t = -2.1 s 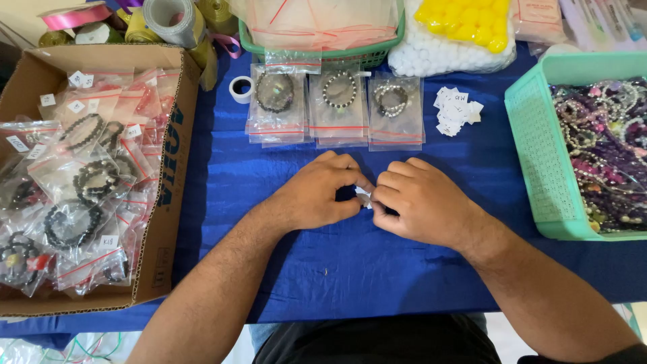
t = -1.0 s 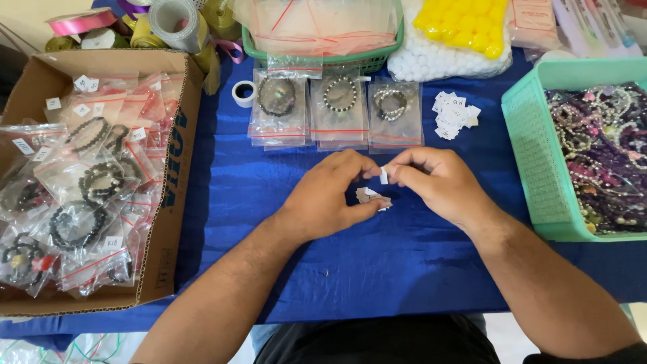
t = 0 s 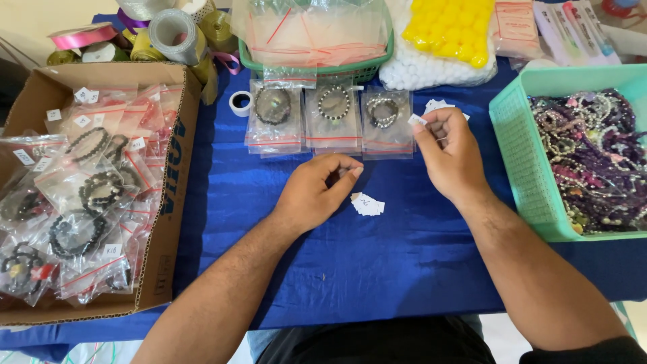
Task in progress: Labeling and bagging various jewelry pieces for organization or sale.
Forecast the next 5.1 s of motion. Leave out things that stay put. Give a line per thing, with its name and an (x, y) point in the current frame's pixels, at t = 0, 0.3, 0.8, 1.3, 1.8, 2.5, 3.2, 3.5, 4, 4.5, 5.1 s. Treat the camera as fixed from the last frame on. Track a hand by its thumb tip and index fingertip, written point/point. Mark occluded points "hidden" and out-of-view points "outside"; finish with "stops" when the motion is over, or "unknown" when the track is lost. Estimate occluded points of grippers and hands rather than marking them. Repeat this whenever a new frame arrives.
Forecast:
clear bag with black and white bead bracelet: (387, 121) (387, 121) (404, 157) (381, 220) (369, 204) (369, 201) (370, 208) (354, 216) (104, 155) stops
small white code label: (417, 120) (407, 116) (402, 131) (394, 151) (377, 181) (375, 180) (375, 183) (364, 190) hidden hidden (94, 130)
left hand: (356, 174)/(357, 167) (356, 175)/(356, 170) (354, 170)/(353, 151) (377, 215)/(370, 208) (373, 200)/(376, 189) (372, 198)/(376, 188) (369, 190)/(365, 193) (361, 193)/(360, 195) (116, 136)/(85, 124) (266, 32)/(235, 25) (352, 199)/(358, 183)
right hand: (415, 128)/(425, 123) (397, 148)/(418, 115) (409, 150)/(437, 113) (401, 187)/(402, 149) (387, 178)/(381, 175) (379, 183)/(392, 157) (393, 171)/(391, 156) (385, 181)/(384, 154) (376, 182)/(375, 169) (377, 198)/(371, 180) (380, 208)/(371, 195)

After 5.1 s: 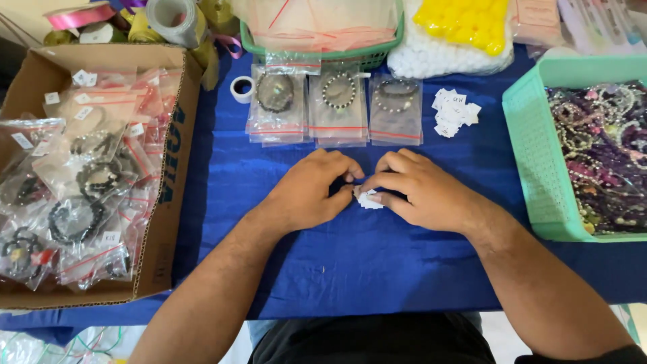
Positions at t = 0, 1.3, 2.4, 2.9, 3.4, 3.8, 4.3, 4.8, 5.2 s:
clear bag with dark bead bracelet: (395, 109) (395, 109) (395, 109) (380, 152) (368, 167) (361, 189) (368, 205) stops
small white code label: hidden hidden hidden (394, 127) (395, 171) (381, 178) (380, 178) (375, 174) (374, 175)
left hand: (351, 195)/(357, 178) (350, 209)/(354, 196) (354, 201)/(354, 194) (379, 211)/(369, 149) (357, 166)/(376, 177) (351, 156)/(366, 183) (363, 174)/(375, 184) (370, 188)/(376, 189) (371, 189)/(377, 191)
right hand: (379, 204)/(370, 190) (378, 196)/(378, 187) (398, 149)/(401, 115) (399, 164)/(403, 127) (407, 170)/(405, 167) (395, 172)/(388, 172) (392, 173)/(389, 170) (385, 178)/(386, 174) (382, 177)/(384, 171)

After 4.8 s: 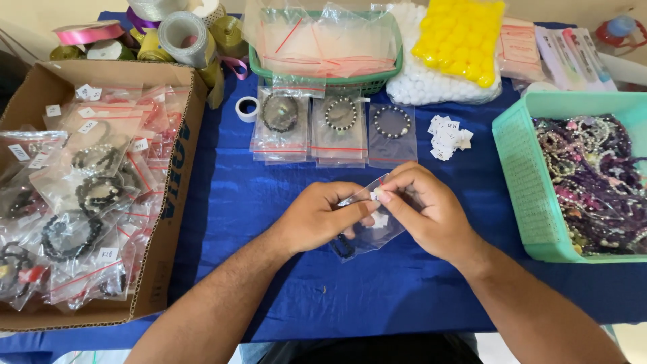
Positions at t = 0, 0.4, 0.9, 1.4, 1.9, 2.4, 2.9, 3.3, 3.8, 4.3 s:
clear bag with dark bead bracelet: (367, 220) (366, 222) (365, 226) (366, 235) (366, 232) (281, 162) (108, 163) (134, 142) stops
small white code label: (377, 194) (377, 195) (377, 196) (374, 202) (376, 200) (254, 179) (126, 155) (140, 154) stops
left hand: (371, 207)/(375, 208) (372, 208)/(377, 210) (373, 211)/(377, 211) (371, 218)/(376, 217) (373, 217)/(371, 218) (287, 138)/(280, 146) (142, 159)/(91, 126) (140, 134)/(72, 87) (342, 109)/(335, 103) (350, 225)/(357, 214)
right hand: (385, 198)/(386, 194) (383, 197)/(385, 191) (387, 198)/(395, 178) (377, 204)/(376, 204) (379, 199)/(376, 206) (382, 196)/(378, 177) (372, 207)/(371, 189) (369, 208)/(371, 198) (370, 230)/(366, 217) (377, 231)/(376, 221)

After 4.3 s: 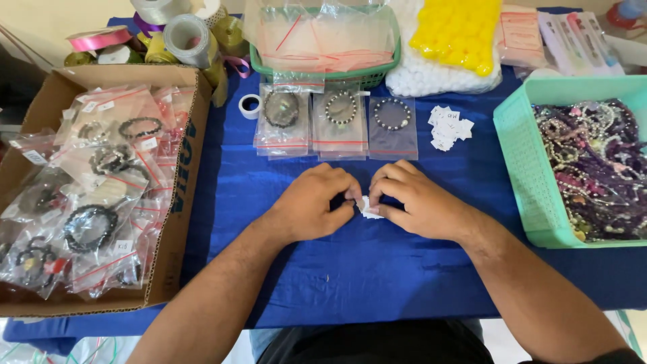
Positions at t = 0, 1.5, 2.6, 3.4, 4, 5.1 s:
clear bag with silver and dark bead bracelet: (392, 126) (392, 126) (358, 184) (360, 182) (341, 194) (347, 196)
small white code label: hidden (395, 141) (374, 171) (354, 171) (347, 171) hidden
left hand: (349, 208)/(355, 198) (345, 201)/(351, 189) (337, 162)/(359, 166) (342, 178)/(352, 166) (332, 157)/(354, 163) (350, 175)/(365, 169)
right hand: (377, 213)/(375, 204) (399, 155)/(394, 135) (387, 196)/(377, 165) (372, 212)/(362, 167) (363, 218)/(356, 168) (366, 206)/(362, 174)

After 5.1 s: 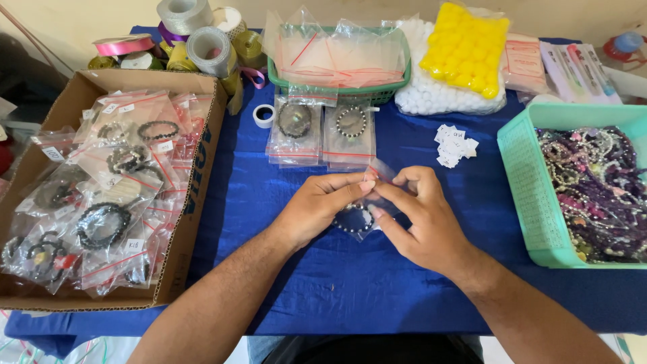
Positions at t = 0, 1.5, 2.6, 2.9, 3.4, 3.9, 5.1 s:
clear bag with silver and dark bead bracelet: (362, 205) (375, 231) (176, 163) (129, 147) stops
small white code label: hidden (384, 206) (177, 138) (130, 122) stops
left hand: (364, 185)/(377, 181) (374, 199)/(380, 207) (220, 39)/(214, 39) (377, 184)/(380, 179) (372, 219)/(372, 206) (369, 225)/(373, 208) (369, 225)/(373, 212)
right hand: (378, 216)/(376, 184) (400, 196)/(387, 204) (384, 218)/(380, 208) (385, 232)/(386, 215) (386, 233)/(383, 217) (388, 229)/(387, 218) (394, 234)/(398, 227)

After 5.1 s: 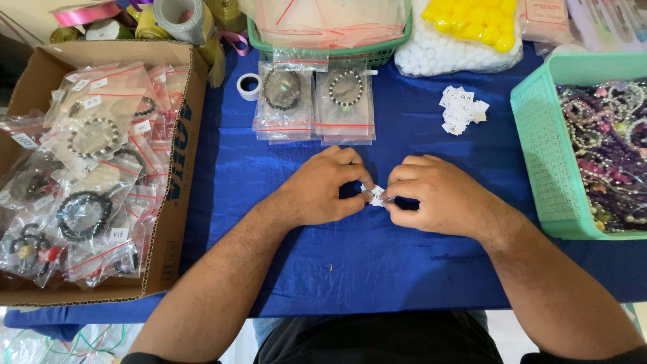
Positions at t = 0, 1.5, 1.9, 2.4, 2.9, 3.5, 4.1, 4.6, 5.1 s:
clear bag with alternating black and pearl bead bracelet: (345, 100) (345, 100) (345, 100) (345, 100) (345, 100) (349, 112) (377, 183) (365, 170) (369, 203)
small white code label: hidden hidden hidden (388, 155) (391, 164) (388, 159) (389, 170) (407, 154) (380, 175)
left hand: (364, 203)/(367, 188) (372, 209)/(369, 187) (373, 210)/(369, 183) (382, 206)/(384, 165) (373, 181)/(375, 156) (353, 139)/(352, 129) (365, 153)/(371, 135) (363, 154)/(373, 155) (372, 166)/(380, 166)
right hand: (390, 212)/(394, 204) (391, 209)/(393, 202) (394, 196)/(396, 189) (394, 173)/(393, 163) (389, 171)/(399, 167) (393, 166)/(395, 164) (403, 172)/(398, 171) (419, 158)/(413, 152) (394, 175)/(387, 173)

